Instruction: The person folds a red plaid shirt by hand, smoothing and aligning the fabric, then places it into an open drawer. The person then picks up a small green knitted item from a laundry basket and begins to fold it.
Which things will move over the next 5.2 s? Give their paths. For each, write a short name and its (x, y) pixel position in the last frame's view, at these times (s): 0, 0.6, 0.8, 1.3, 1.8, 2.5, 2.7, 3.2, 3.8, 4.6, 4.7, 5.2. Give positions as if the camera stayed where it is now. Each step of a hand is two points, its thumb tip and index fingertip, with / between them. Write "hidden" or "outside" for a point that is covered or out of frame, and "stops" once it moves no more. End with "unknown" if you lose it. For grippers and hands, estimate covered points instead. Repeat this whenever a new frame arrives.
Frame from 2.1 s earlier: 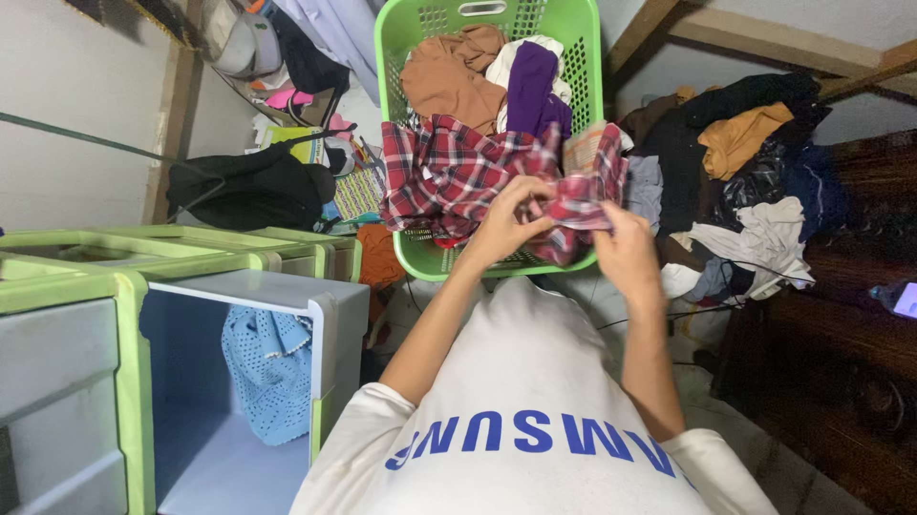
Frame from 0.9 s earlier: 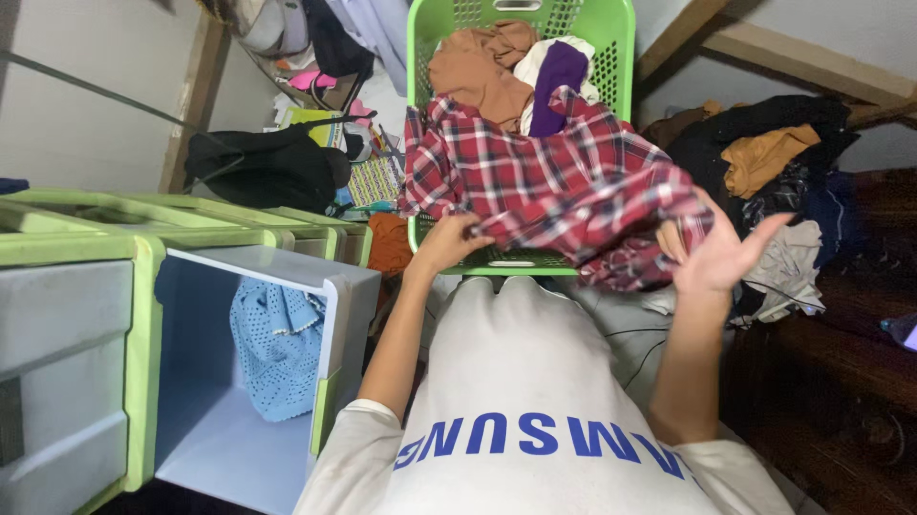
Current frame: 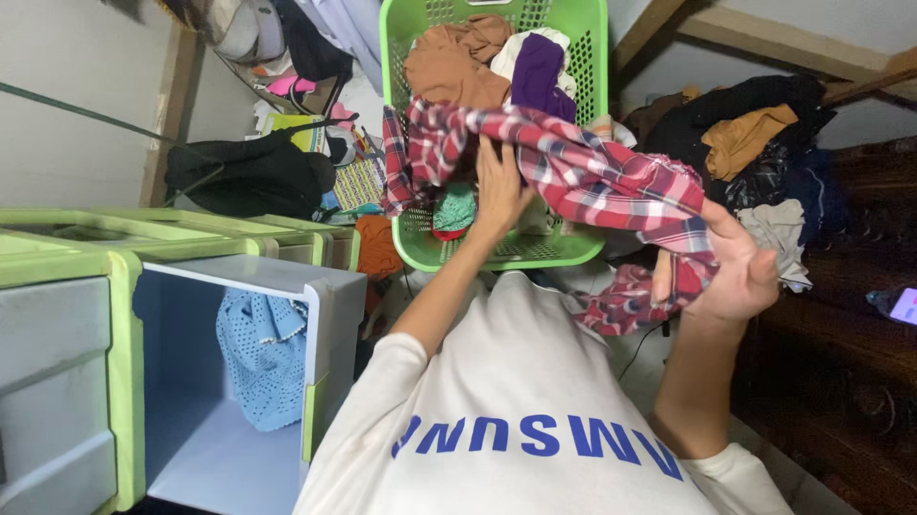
red plaid shirt: (580, 175) (552, 155) (508, 166) (490, 194) (516, 193) (503, 149) (495, 160) (491, 173) (490, 183) (498, 175) (505, 181) (509, 151)
left hand: (532, 184)/(507, 138) (445, 151)/(436, 152) (486, 169)/(473, 170) (470, 230)/(456, 215) (438, 181)/(427, 180) (406, 207)/(409, 200) (404, 239)/(406, 231) (434, 232)/(441, 237) (400, 230)/(411, 223) (376, 250)/(361, 253) (397, 252)/(389, 249) (407, 249)/(404, 231)
right hand: (779, 256)/(683, 200) (682, 177)/(762, 115) (535, 209)/(554, 171) (619, 211)/(611, 176) (667, 177)/(627, 172) (674, 254)/(662, 208) (652, 248)/(651, 213) (576, 253)/(582, 220) (547, 237)/(546, 234) (458, 249)/(465, 213) (475, 235)/(481, 224) (557, 182)/(562, 148)

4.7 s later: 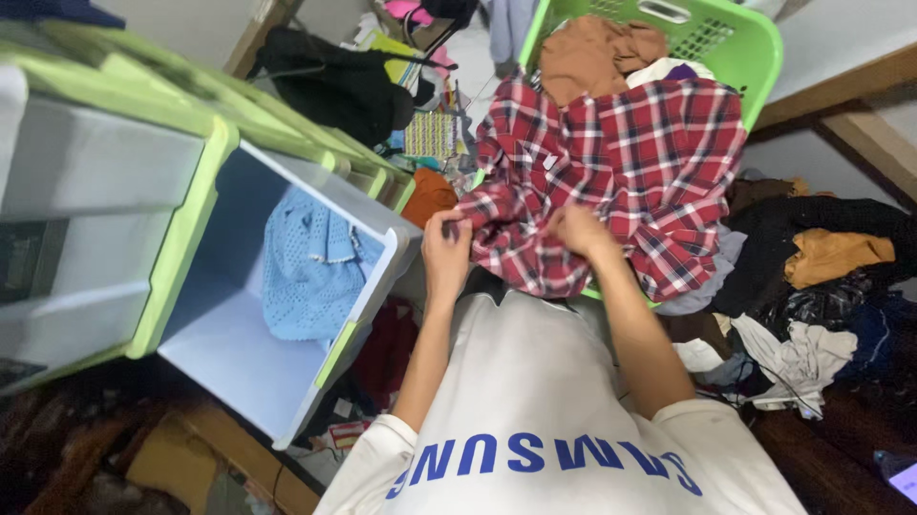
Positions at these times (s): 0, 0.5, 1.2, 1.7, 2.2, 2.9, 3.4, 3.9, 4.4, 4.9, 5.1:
red plaid shirt: (602, 179) (630, 154) (627, 176) (640, 189) (636, 199) (656, 192) (658, 208) (652, 204) (647, 194) stops
left hand: (467, 222)/(458, 216) (479, 223)/(483, 204) (527, 250)/(548, 236) (561, 239)/(571, 225) (531, 172)/(535, 187) (538, 216)/(544, 204) (580, 222)/(578, 215) (571, 210)/(568, 226) (549, 199)/(555, 221) (554, 214)/(547, 207) (548, 224)/(547, 219)
right hand: (543, 223)/(553, 212) (670, 205)/(694, 171) (636, 228)/(631, 229) (666, 231)/(663, 228) (619, 266)/(647, 245) (649, 246)/(649, 247) (693, 244)/(681, 240) (589, 263)/(589, 256) (593, 258)/(595, 249) (603, 268)/(592, 261) (583, 270)/(594, 258)

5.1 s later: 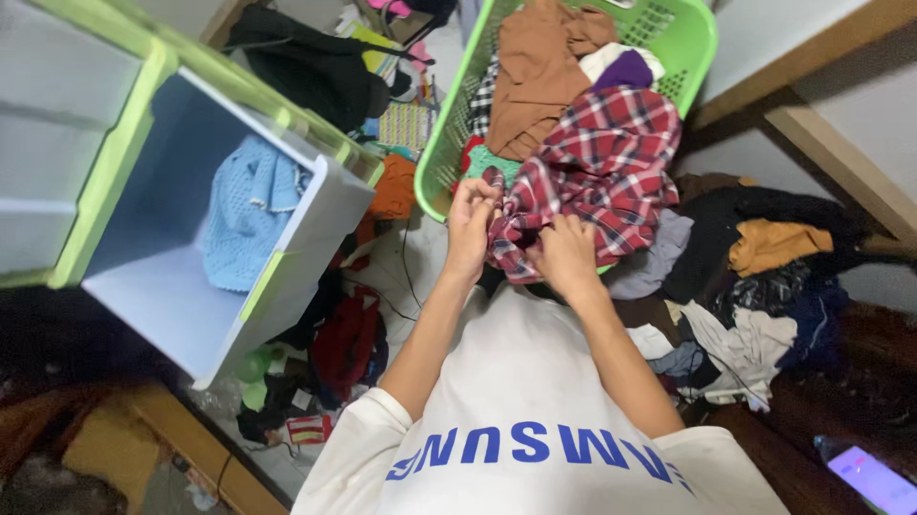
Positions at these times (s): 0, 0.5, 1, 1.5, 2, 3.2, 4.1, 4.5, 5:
red plaid shirt: (590, 175) (496, 157) (489, 173) (505, 178) (511, 181) (510, 182) (516, 187) (513, 196) (519, 195)
left hand: (491, 200)/(490, 194) (393, 172)/(387, 170) (416, 234)/(415, 224) (430, 210)/(431, 221) (427, 200)/(433, 215) (458, 231)/(459, 222) (451, 249)/(450, 246) (440, 233)/(436, 237) (442, 229)/(437, 238)
right hand: (531, 251)/(542, 239) (514, 167)/(517, 170) (453, 244)/(448, 244) (433, 262)/(463, 248) (486, 252)/(499, 243) (529, 259)/(534, 249) (477, 282)/(490, 255) (487, 276)/(492, 265) (514, 261)/(512, 258)

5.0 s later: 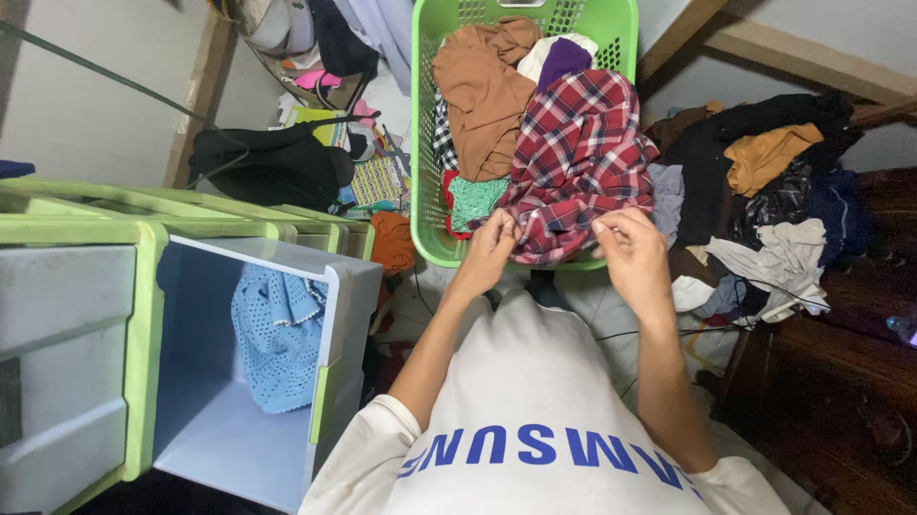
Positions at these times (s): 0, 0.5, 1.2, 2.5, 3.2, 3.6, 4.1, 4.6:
red plaid shirt: (577, 164) (556, 166) (488, 180) (520, 158) (534, 163) (526, 157) (530, 151) (544, 174)
left hand: (511, 223)/(509, 234) (476, 230)/(475, 243) (383, 231)/(385, 249) (527, 225)/(526, 237) (608, 263)/(599, 257) (577, 240)/(572, 247) (557, 232)/(563, 223) (573, 238)/(579, 234)
right hand: (596, 228)/(592, 225) (541, 242)/(527, 244) (441, 268)/(441, 262) (590, 270)/(590, 256) (643, 305)/(649, 303) (615, 285)/(611, 274) (615, 274)/(622, 277) (606, 297)/(621, 284)

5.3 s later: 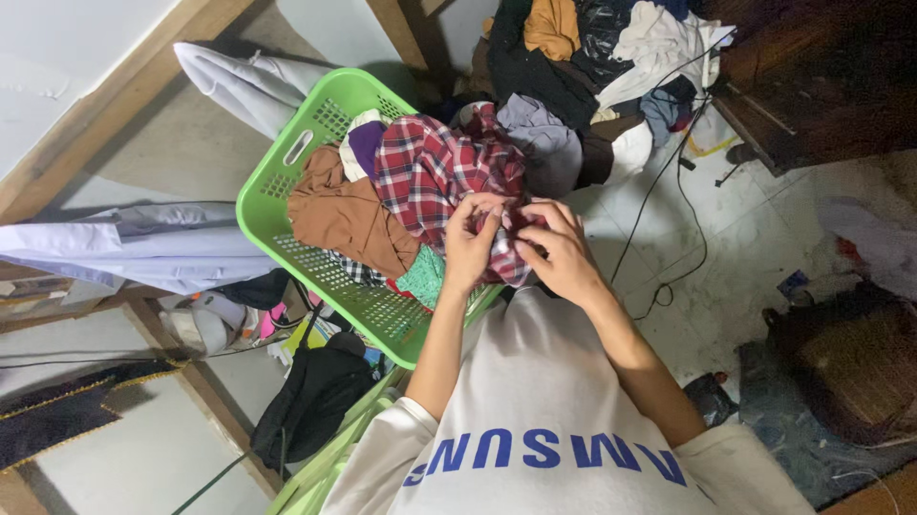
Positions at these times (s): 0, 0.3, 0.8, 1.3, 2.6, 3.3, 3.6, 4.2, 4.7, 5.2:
red plaid shirt: (447, 179) (449, 185) (427, 196) (407, 208) (409, 164) (423, 144) (427, 151) (419, 124) (440, 111) (456, 106)
left hand: (499, 210)/(500, 201) (499, 209)/(501, 200) (521, 222)/(516, 232) (519, 216)/(520, 229) (458, 187)/(457, 186) (465, 223)/(454, 217) (436, 228)/(452, 223) (386, 205)/(380, 190) (438, 224)/(414, 207) (406, 201)/(399, 195)
right hand: (521, 246)/(520, 232) (539, 235)/(546, 237) (551, 241)/(560, 242) (548, 246)/(554, 230) (529, 185)/(528, 183) (504, 178)/(494, 181) (521, 149)/(491, 148) (503, 114)/(489, 118) (499, 116)/(492, 126) (494, 120)/(492, 135)

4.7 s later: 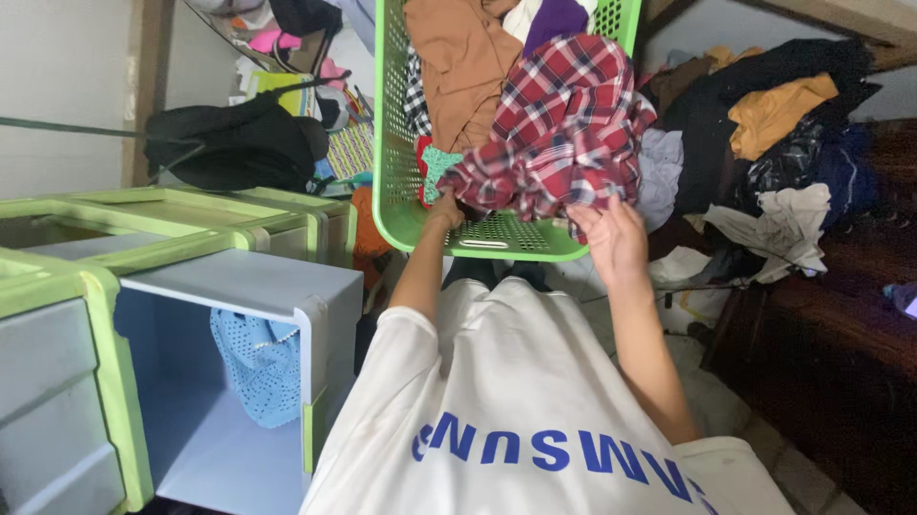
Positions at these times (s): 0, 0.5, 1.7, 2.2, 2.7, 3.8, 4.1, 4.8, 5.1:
red plaid shirt: (559, 136) (573, 144) (526, 135) (530, 144) (523, 135) (528, 131) (529, 149) (552, 212) (543, 223)
left hand: (465, 214)/(454, 181) (456, 173)/(451, 161) (502, 183)/(505, 183) (484, 181)/(490, 178) (487, 187)/(485, 193) (479, 167)/(478, 149) (502, 197)/(502, 189) (541, 308)/(547, 303) (481, 278)/(499, 251)
right hand: (615, 196)/(603, 199) (605, 193)/(591, 201) (552, 210)/(554, 194) (543, 197)/(547, 193) (519, 206)/(513, 193) (541, 199)/(543, 192) (545, 232)/(541, 221) (565, 316)/(570, 302) (551, 324)/(550, 317)

